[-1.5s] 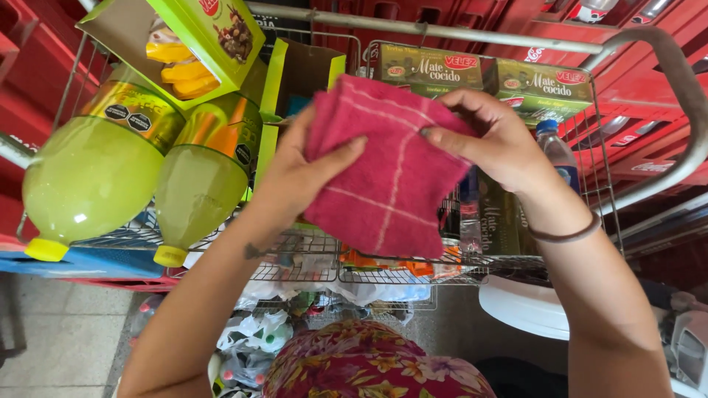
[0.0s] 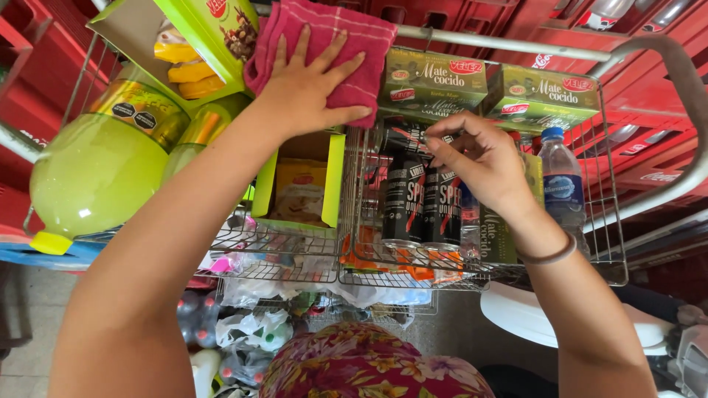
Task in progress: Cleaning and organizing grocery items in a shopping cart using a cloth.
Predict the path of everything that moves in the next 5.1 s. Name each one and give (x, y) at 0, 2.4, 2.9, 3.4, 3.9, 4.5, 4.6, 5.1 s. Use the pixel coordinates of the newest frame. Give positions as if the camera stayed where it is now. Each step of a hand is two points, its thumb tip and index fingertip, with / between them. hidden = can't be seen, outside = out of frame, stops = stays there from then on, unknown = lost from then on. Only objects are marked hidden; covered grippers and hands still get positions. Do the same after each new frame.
open lime-green carton of yellow packets: (183, 46) (66, 53) (115, 54) (118, 41) (118, 40) (110, 33) stops
green Mate cocido tea box: (434, 80) (434, 80) (434, 80) (434, 80) (434, 80) (434, 80) (434, 80) (414, 82)
left hand: (368, 113)/(364, 53) outside (21, 18)/(20, 37) (40, 12)/(46, 43) (82, 42)/(64, 61) (162, 109)/(130, 75) (224, 159)/(213, 133) (299, 243)/(291, 195)
right hand: (432, 145)/(431, 137) (421, 162)/(420, 157) (423, 161)/(423, 158) (422, 164)/(423, 161) (418, 163)/(419, 163) (445, 153)/(447, 121) (453, 138)/(456, 96) (425, 111)/(437, 63)

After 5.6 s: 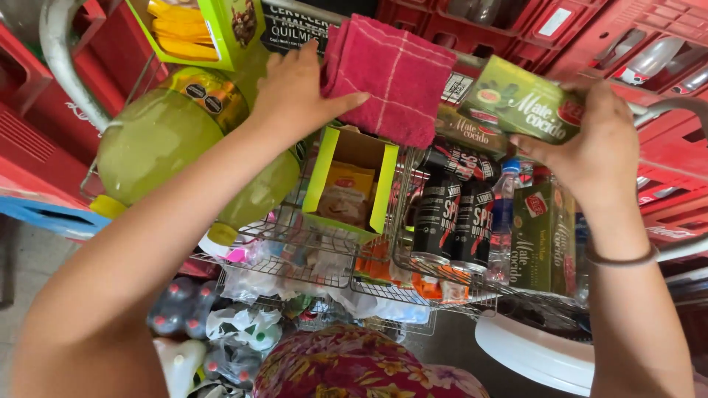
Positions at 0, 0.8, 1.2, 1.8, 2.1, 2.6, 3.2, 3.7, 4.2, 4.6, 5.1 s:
pink checked cloth: (387, 81) (396, 78) (504, 183) (459, 201) (453, 209) stops
green Mate cocido tea box: (525, 105) (570, 120) (623, 115) (572, 119) (471, 84) (302, 16) (304, 34) (309, 22) stops
green Mate cocido tea box: (589, 140) (589, 140) (589, 140) (589, 140) (589, 140) (589, 140) (589, 140) (563, 136) (559, 133) (566, 111) (332, 49)
left hand: (371, 102)/(321, 54) (391, 61)/(373, 18) (494, 166)/(484, 142) (475, 237)/(427, 169) (393, 233)/(384, 199) (349, 224)/(339, 189) (352, 220)/(340, 182) (360, 216)/(352, 179) (360, 213)/(356, 180) (356, 216)/(348, 183) (349, 220)/(341, 188)
right hand: (522, 146)/(569, 96) (559, 145)/(622, 116) (604, 136)/(678, 129) (564, 141)/(619, 114) (475, 112)/(511, 56) (300, 43)/outside (302, 43)/outside (549, 119)/(567, 69) (565, 156)/(579, 116) (571, 147)/(608, 130) (323, 94)/(335, 10)

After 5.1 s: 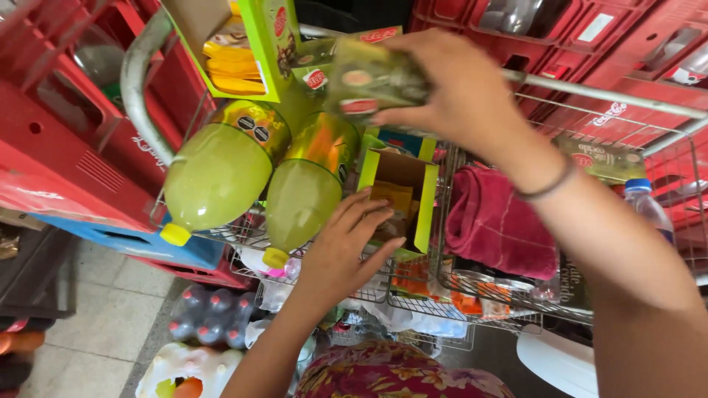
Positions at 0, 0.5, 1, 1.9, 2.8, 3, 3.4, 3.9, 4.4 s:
green Mate cocido tea box: (378, 80) (319, 89) (346, 87) stops
green Mate cocido tea box: (603, 158) (603, 158) (603, 158) (605, 158) (606, 149) (621, 129) (566, 143) (477, 220) (310, 135)
left hand: (402, 244)/(392, 213) (401, 245)/(392, 214) (403, 245)/(397, 215) (415, 240)/(410, 214) (412, 241)/(406, 215) (414, 243)/(408, 215) (419, 242)/(418, 207) (473, 249)/(468, 185) (299, 176)/(273, 109)
right hand: (375, 125)/(387, 49) (321, 119)/(323, 64) (378, 105)/(390, 56) (608, 180)/(611, 143) (614, 172)/(627, 127) (637, 159)/(659, 103) (599, 179)/(608, 114) (475, 264)/(491, 198) (500, 258)/(524, 218)

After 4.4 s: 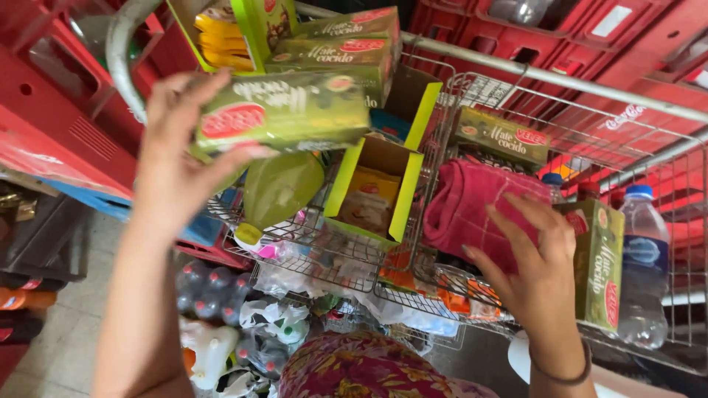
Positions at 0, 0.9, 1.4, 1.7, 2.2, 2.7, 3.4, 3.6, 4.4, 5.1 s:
green Mate cocido tea box: (282, 111) (240, 77) (231, 63) stops
green Mate cocido tea box: (501, 139) (501, 139) (501, 139) (501, 139) (498, 133) (499, 125) (436, 214) (409, 221) (357, 146) (213, 117)
left hand: (260, 149)/(227, 77) (197, 88)/(194, 46) (296, 177)/(297, 169) (382, 219)/(386, 214) (374, 216)/(379, 200) (374, 223)/(378, 205) (391, 258)/(362, 158) (368, 254)/(347, 163) (320, 176)/(277, 102) (177, 134)/(152, 73)
right hand: (467, 251)/(492, 210) (470, 258)/(481, 219) (492, 240)/(494, 227) (548, 244)/(559, 219) (519, 162)/(525, 116) (519, 151)/(531, 108) (461, 268)/(496, 197) (439, 275)/(467, 203) (465, 263)/(489, 211) (464, 263)/(483, 215)

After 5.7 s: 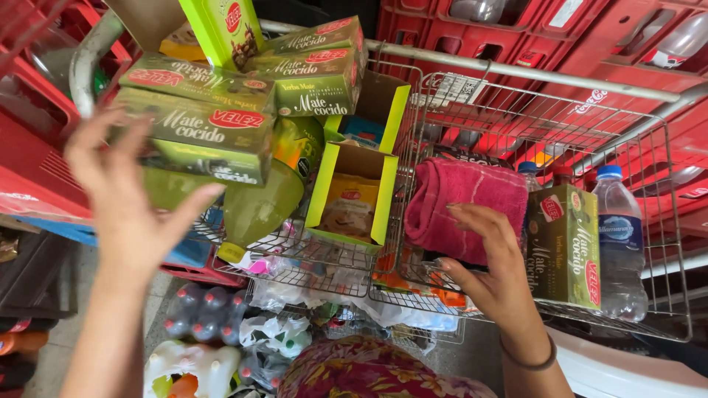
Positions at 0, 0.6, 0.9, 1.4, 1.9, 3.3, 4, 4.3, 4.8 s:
green Mate cocido tea box: (306, 82) (306, 82) (306, 82) hidden hidden (292, 80) (286, 93) (292, 100) (266, 118)
green Mate cocido tea box: (194, 137) (179, 128) (168, 132) (168, 132) (168, 132) (128, 113) (138, 123) (140, 123) (143, 129)
left hand: (223, 185)/(146, 108) (257, 160)/(210, 113) (291, 155)/(247, 111) (371, 97)/(378, 45) (379, 103)/(375, 41) (243, 157)/(252, 81) (240, 158)/(248, 83) stops
right hand: (441, 259)/(452, 213) (442, 258)/(453, 212) (440, 260)/(451, 215) (445, 264)/(457, 217) (442, 265)/(455, 217) (321, 103)/(346, 61) (293, 134)/(344, 102) (289, 148)/(336, 84) (275, 184)/(272, 113)

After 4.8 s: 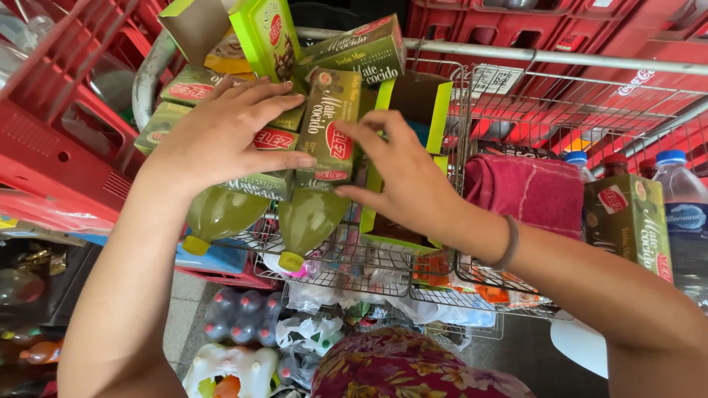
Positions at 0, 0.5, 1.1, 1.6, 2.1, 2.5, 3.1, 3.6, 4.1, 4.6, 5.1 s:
green Mate cocido tea box: (354, 53) (354, 53) (354, 53) (354, 53) (359, 51) (400, 13) (253, 98) (253, 93) (252, 96) (242, 93) (242, 93)
green Mate cocido tea box: (329, 128) (334, 147) (330, 135) stops
green Mate cocido tea box: (221, 149) (218, 149) (199, 149) stops
left hand: (307, 168)/(302, 96) (307, 148)/(307, 102) (323, 162)/(325, 121) (339, 205)/(342, 159) (336, 201)/(339, 155) (335, 195)/(334, 156) (308, 196)/(293, 175) (319, 184)/(307, 153) (299, 161)/(291, 115) (316, 155)/(315, 129) (451, 230)/(454, 211)
right hand: (338, 194)/(338, 124) (343, 222)/(333, 148) (336, 209)/(328, 123) (382, 63)/outside (385, 52)/(397, 5) (437, 23)/outside (302, 129)/(326, 76) (336, 124)/(348, 57) (320, 190)/(354, 97) (382, 210)/(425, 90) outside

